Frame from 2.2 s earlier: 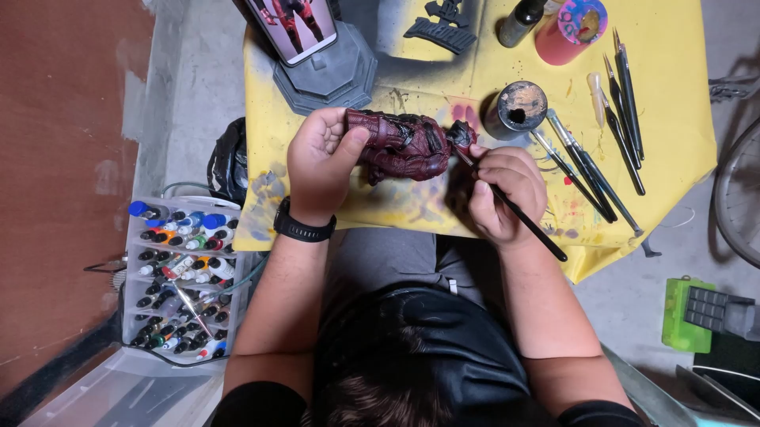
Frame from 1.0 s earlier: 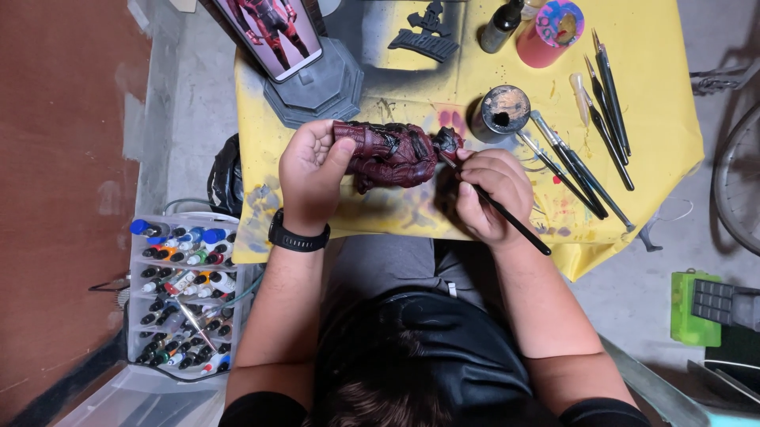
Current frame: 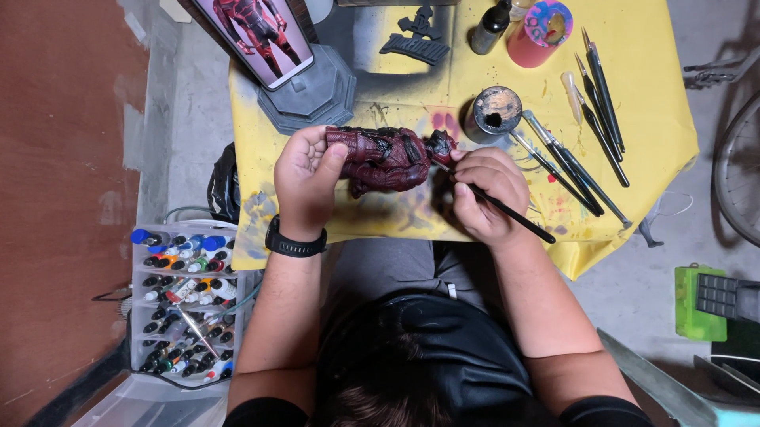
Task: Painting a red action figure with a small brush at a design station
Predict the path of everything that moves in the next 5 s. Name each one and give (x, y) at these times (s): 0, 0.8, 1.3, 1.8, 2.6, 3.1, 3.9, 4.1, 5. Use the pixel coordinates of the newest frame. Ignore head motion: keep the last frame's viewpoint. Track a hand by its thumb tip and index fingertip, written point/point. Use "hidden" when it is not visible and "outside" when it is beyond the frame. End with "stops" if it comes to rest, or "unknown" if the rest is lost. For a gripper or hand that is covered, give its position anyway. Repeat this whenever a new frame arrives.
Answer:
long black fine paintbrush: (498, 204) (561, 172) (510, 200) (499, 204) (495, 206) (486, 211) (485, 211) (487, 213) (482, 208)
right hand: (459, 183)/(458, 177) (526, 140)/(524, 143) (467, 177)/(472, 174) (457, 181)/(461, 176) (453, 184)/(457, 180) stops

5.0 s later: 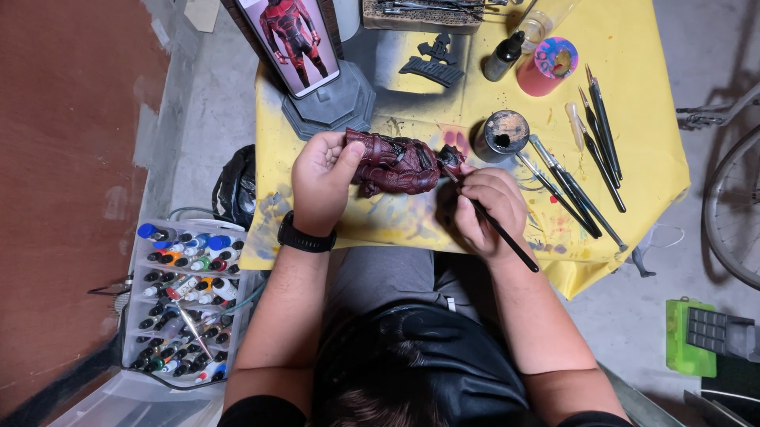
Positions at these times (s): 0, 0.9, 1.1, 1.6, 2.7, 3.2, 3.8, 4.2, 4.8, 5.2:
long black fine paintbrush: (492, 219) (491, 219) (491, 220) (494, 222) (494, 222) (557, 204) (575, 191) (539, 218) (495, 238) (491, 237)
left hand: (360, 143)/(356, 136) (358, 143)/(355, 136) (360, 142)/(357, 135) (359, 143)/(356, 136) (359, 144)/(356, 136) (353, 141)/(354, 141) (342, 126)/(350, 145) (348, 126)/(350, 146) stops
right hand: (461, 199)/(464, 191) (460, 197)/(463, 189) (460, 197)/(462, 191) (463, 199)/(466, 191) (462, 199)/(466, 193) (532, 179)/(527, 177) (546, 163)/(539, 165) (500, 199)/(498, 195) (463, 213)/(463, 208) (461, 215)/(460, 208)

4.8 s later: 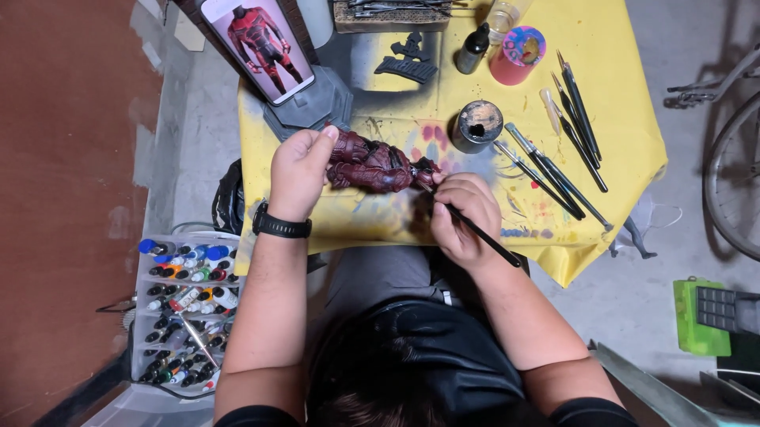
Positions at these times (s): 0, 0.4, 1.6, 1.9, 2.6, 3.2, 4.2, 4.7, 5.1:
dark red action figure: (375, 165) (376, 164) (375, 164) (376, 164) (376, 164) (381, 169) (400, 163) (382, 161) (374, 163)
long black fine paintbrush: (470, 225) (466, 225) (469, 225) (468, 225) (469, 224) (580, 232) (587, 223) (577, 156) (553, 135)
left hand: (328, 132)/(335, 148) (326, 132)/(334, 148) (328, 133)/(334, 149) (328, 132)/(335, 149) (329, 132)/(335, 150) (318, 142)/(341, 144) (356, 180)/(394, 182) (357, 186)/(392, 190) (355, 189)/(389, 192)
right hand: (438, 204)/(438, 199) (435, 205)/(435, 199) (436, 204)/(435, 197) (434, 203)/(435, 199) (436, 203)/(435, 198) (553, 212)/(557, 208) (556, 202)/(559, 194) (547, 140)/(546, 135) (523, 129)/(518, 128)

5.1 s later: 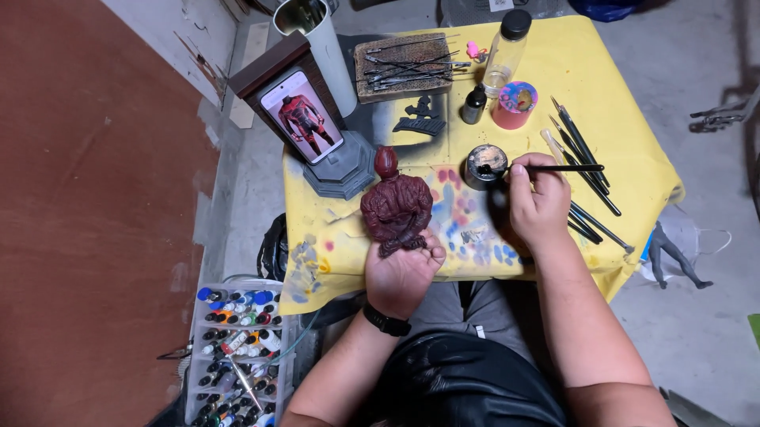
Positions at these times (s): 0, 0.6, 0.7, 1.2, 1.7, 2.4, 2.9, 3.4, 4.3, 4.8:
dark red action figure: (395, 205) (400, 212) (413, 215) (438, 221) stops
long black fine paintbrush: (549, 168) (577, 200) (563, 220) (540, 246) (524, 251) stops
left hand: (381, 228)/(410, 229) (387, 233)/(415, 233) (392, 230)/(418, 228) (407, 241)/(432, 225) (407, 241)/(426, 231) (406, 239)/(426, 228) (407, 240)/(427, 226) (404, 236)/(428, 221) (404, 236)/(429, 224) (406, 241)/(432, 227)
right hand: (521, 166)/(517, 166) (528, 188)/(525, 185) (516, 209)/(516, 205) (494, 229)/(496, 224) (476, 229)/(478, 224) (481, 226)/(482, 221) (472, 224)/(475, 220) (484, 221)/(484, 217) stops

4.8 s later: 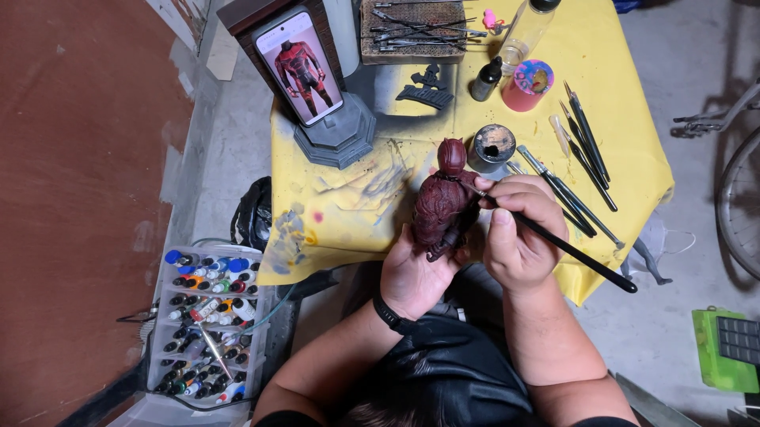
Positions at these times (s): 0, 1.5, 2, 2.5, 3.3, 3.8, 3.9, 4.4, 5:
dark red action figure: (445, 202) (445, 201) (446, 202) (443, 202) (419, 197) (413, 197) (413, 196) (423, 191) (421, 191)
long black fine paintbrush: (547, 235) (548, 234) (556, 235) (547, 237) (565, 184) (582, 201) (566, 210) (527, 216) (515, 214)
left hand: (407, 218)/(438, 206) (409, 217)/(438, 208) (409, 217)/(440, 207) (408, 216)/(438, 207) (401, 212)/(427, 218) (398, 213)/(431, 223) (398, 215)/(431, 223) (399, 199)/(442, 202) (396, 194)/(445, 195)
right hand: (501, 206)/(500, 203) (501, 200)/(500, 197) (512, 203)/(510, 202) (498, 207)/(499, 205) (533, 169)/(529, 166) (530, 180)/(529, 177) (517, 194)/(518, 190) (471, 189)/(474, 185) (462, 185)/(465, 183)

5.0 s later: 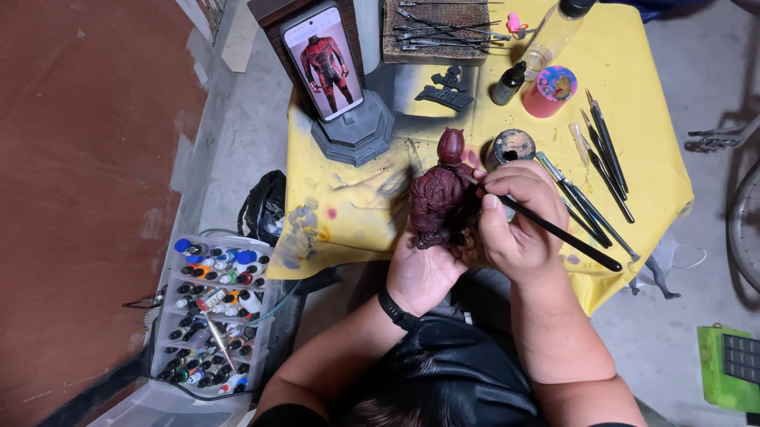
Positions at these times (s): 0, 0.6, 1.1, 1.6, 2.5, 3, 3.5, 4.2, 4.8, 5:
long black fine paintbrush: (541, 222) (549, 227) (551, 228) (565, 226) (560, 230) (559, 227) (565, 225) (548, 234) stops
right hand: (488, 190)/(490, 188) (490, 194)/(492, 190) (492, 195)/(493, 192) (507, 192)/(506, 191) (499, 195)/(500, 195) (502, 192)/(504, 190) (509, 190)/(510, 189) (494, 199)/(496, 195) (489, 204)/(491, 199) (491, 203)/(490, 199)

